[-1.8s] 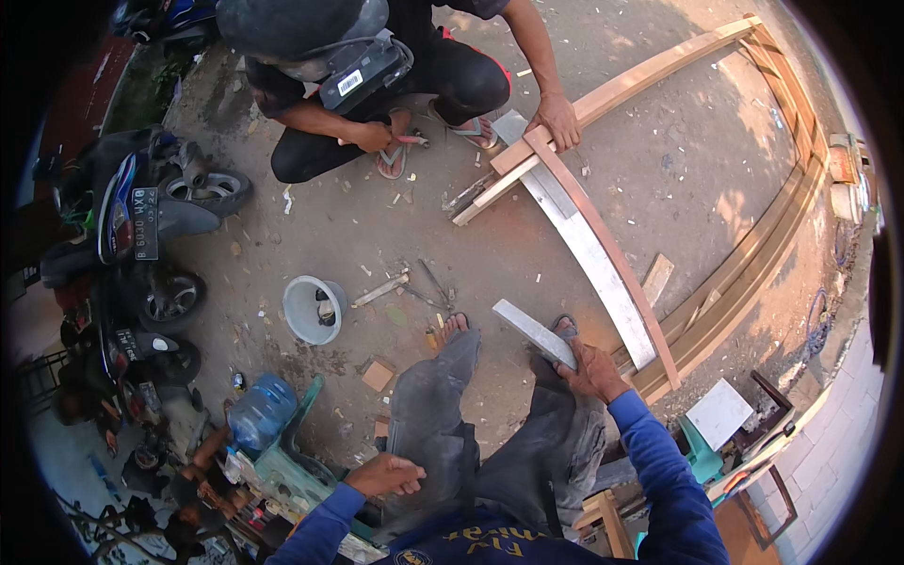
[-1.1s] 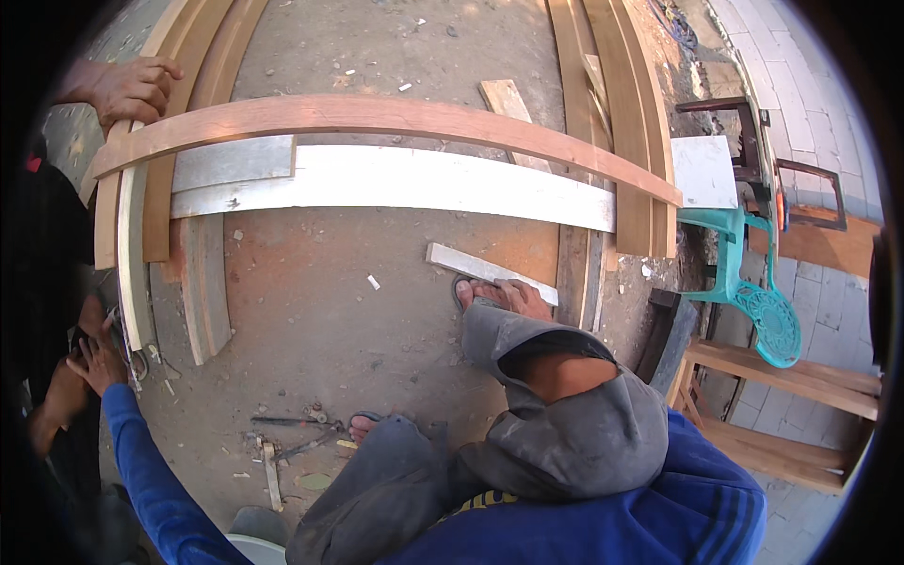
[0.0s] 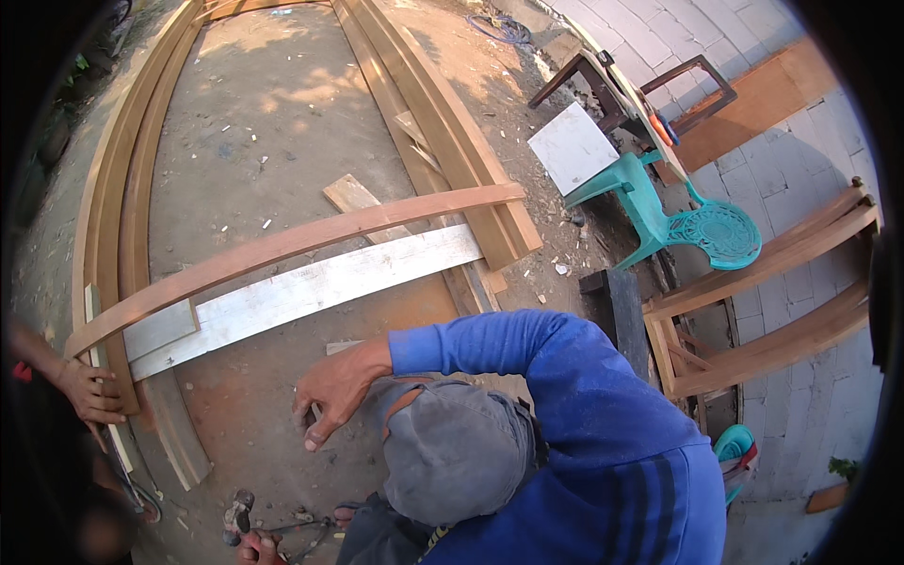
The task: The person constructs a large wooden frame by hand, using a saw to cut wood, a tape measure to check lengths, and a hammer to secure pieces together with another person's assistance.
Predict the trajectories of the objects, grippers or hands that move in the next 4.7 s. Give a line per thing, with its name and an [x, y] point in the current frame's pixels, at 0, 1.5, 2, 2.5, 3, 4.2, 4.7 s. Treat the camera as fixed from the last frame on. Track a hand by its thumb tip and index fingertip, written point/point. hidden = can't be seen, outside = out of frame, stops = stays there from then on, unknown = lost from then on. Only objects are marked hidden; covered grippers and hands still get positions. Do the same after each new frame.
red-handled hammer: [249, 535] [311, 387] [285, 412] [276, 416] stops
yellow and black tape measure: hidden outside outside outside [272, 524] outside outside
left hand: [263, 543]/[267, 538] outside outside outside [240, 531]/[242, 522] outside outside
right hand: [316, 450]/[307, 426] [335, 365]/[335, 351] [310, 392]/[299, 370] [299, 391]/[277, 388] [262, 526]/[264, 516] [198, 382]/[206, 384] [285, 399]/[285, 391]

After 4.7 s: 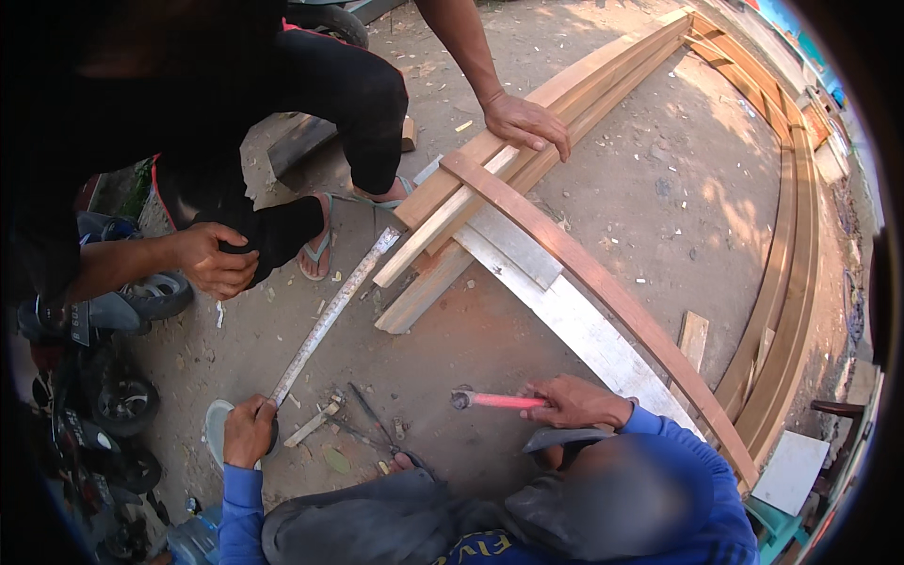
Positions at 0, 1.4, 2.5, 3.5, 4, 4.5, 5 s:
red-handled hammer: [514, 403] [580, 178] [590, 175] [595, 178] [585, 177] [567, 188] [599, 231]
yellow and black tape measure: [264, 424] [275, 412] [284, 404] [274, 390] stops
pale wood strip: [446, 215] [446, 215] [446, 215] [446, 215] [446, 215] [417, 270] [406, 355]
left hand: [270, 405]/[268, 414] [278, 400]/[276, 408] [286, 396]/[286, 401] [275, 384]/[273, 387] stops
right hand: [532, 407]/[533, 399] [578, 174]/[572, 180] [583, 174]/[575, 179] [584, 177]/[578, 181] [580, 180]/[574, 182] [564, 192]/[560, 186] [580, 267]/[585, 248]

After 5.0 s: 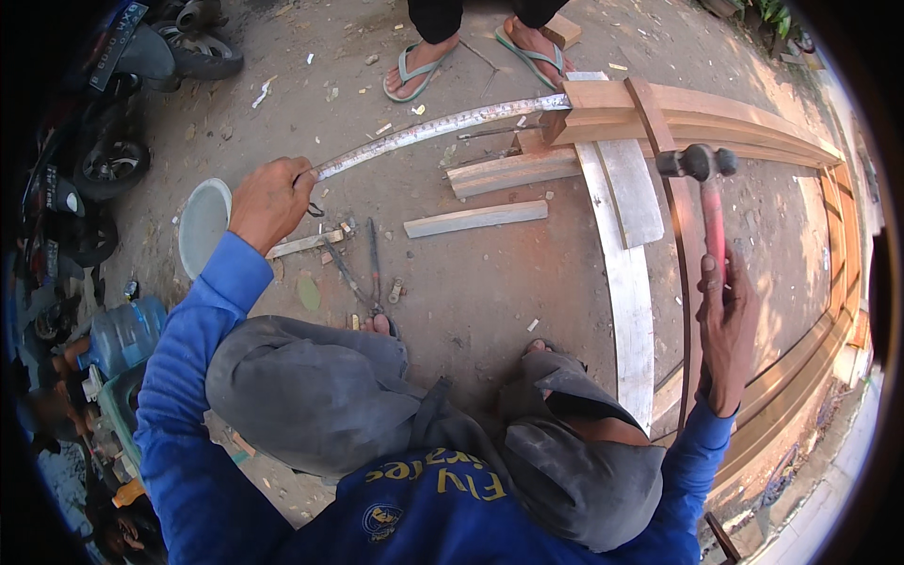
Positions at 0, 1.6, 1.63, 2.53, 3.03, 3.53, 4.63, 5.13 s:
red-handled hammer: [715, 240] [522, 279] stops
pale wood strip: [476, 219] [451, 234] [451, 232] [559, 218] [578, 156] [584, 130] [578, 113] [576, 115]
right hand: [703, 255]/[706, 244] [499, 212]/[519, 198] [500, 210]/[519, 197] [647, 187]/[610, 178] [638, 145]/[639, 137] [667, 144]/[662, 126] [598, 125]/[609, 125] [592, 141]/[598, 146]

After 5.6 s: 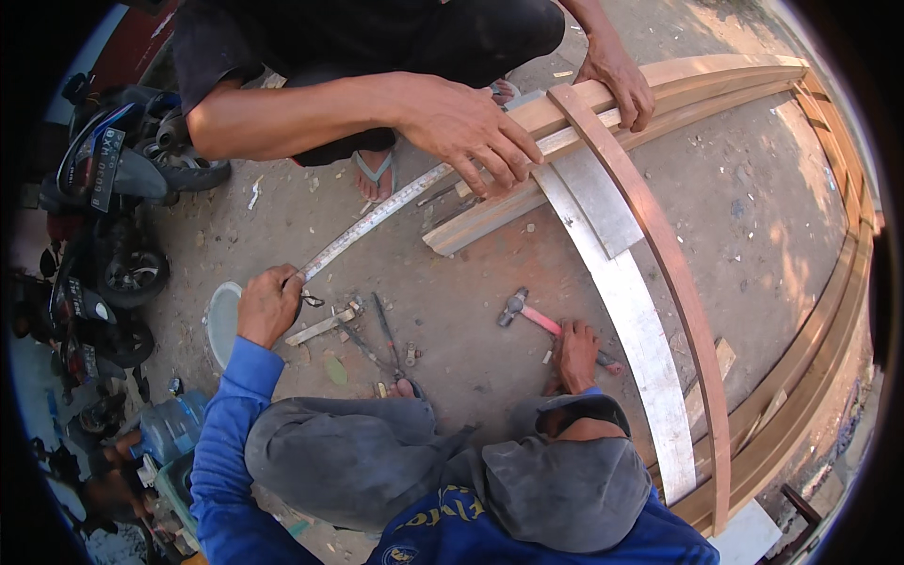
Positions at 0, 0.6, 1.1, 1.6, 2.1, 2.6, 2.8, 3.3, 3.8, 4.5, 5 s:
pale wood strip: [545, 147] [519, 153] [528, 193] [494, 171] [509, 168] [518, 166] [529, 156] [546, 217] [506, 176] [521, 156] [520, 155]
right hand: [558, 338]/[567, 321] [540, 126]/[553, 131] [544, 174]/[572, 157] [517, 158]/[547, 154] [509, 156]/[553, 153] [522, 153]/[568, 151] [528, 150]/[568, 143] [568, 175]/[542, 178] [538, 154]/[566, 153] [533, 154]/[567, 149] [526, 154]/[569, 151]

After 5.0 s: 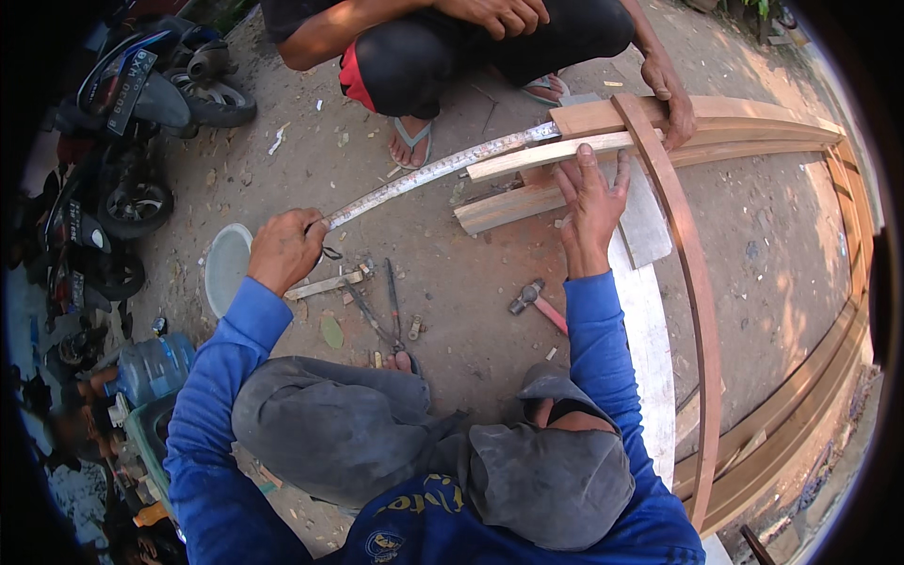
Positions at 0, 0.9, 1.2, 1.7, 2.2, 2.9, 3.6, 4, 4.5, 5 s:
pale wood strip: [562, 151] [554, 153] [553, 153] [559, 150] [558, 150] [553, 150] [561, 163] [560, 177] [546, 158] [559, 141]
right hand: [584, 150]/[618, 157] [583, 150]/[616, 152] [579, 149]/[614, 151] [578, 145]/[617, 153] [575, 145]/[614, 152] [580, 141]/[629, 153] [589, 151]/[637, 156] [598, 153]/[641, 151] [584, 139]/[630, 149] [568, 203]/[591, 191]

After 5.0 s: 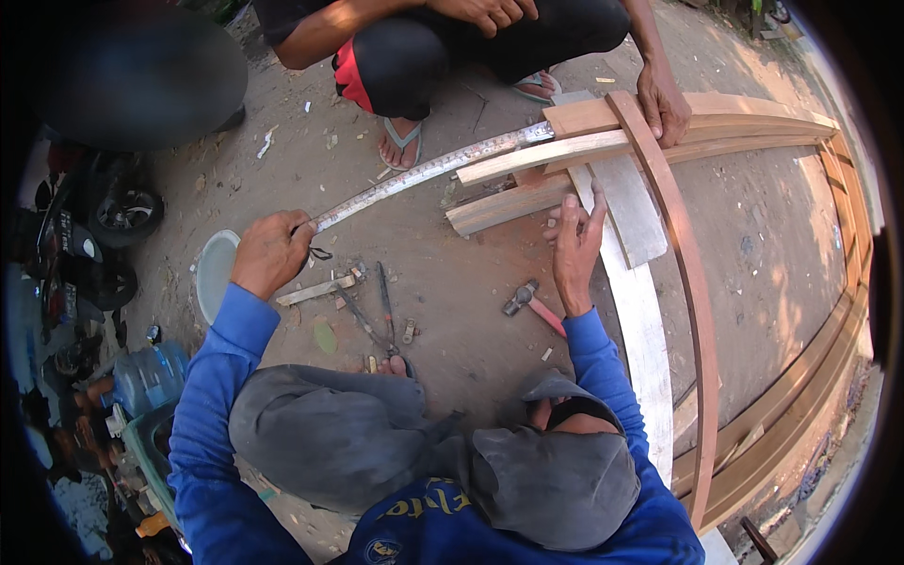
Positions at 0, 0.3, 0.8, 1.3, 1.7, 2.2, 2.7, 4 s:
red-handled hammer: [548, 316] [548, 316] [579, 313] [599, 245] [606, 241] [613, 219] [629, 230] [613, 214]
yellow and black tape measure: [299, 233] [304, 238] [281, 237] hidden hidden hidden hidden hidden
left hand: [311, 226]/[307, 229] [312, 228]/[304, 234] [311, 228]/[294, 210] [554, 162]/[535, 88] [556, 158]/[530, 116] [555, 152]/[530, 114] stops
right hand: [563, 202]/[586, 189] [557, 330]/[573, 319] [554, 324]/[559, 321] [593, 221]/[571, 215] [611, 225]/[588, 220] [604, 197]/[587, 201] [630, 212]/[613, 208] [596, 195]/[581, 200]

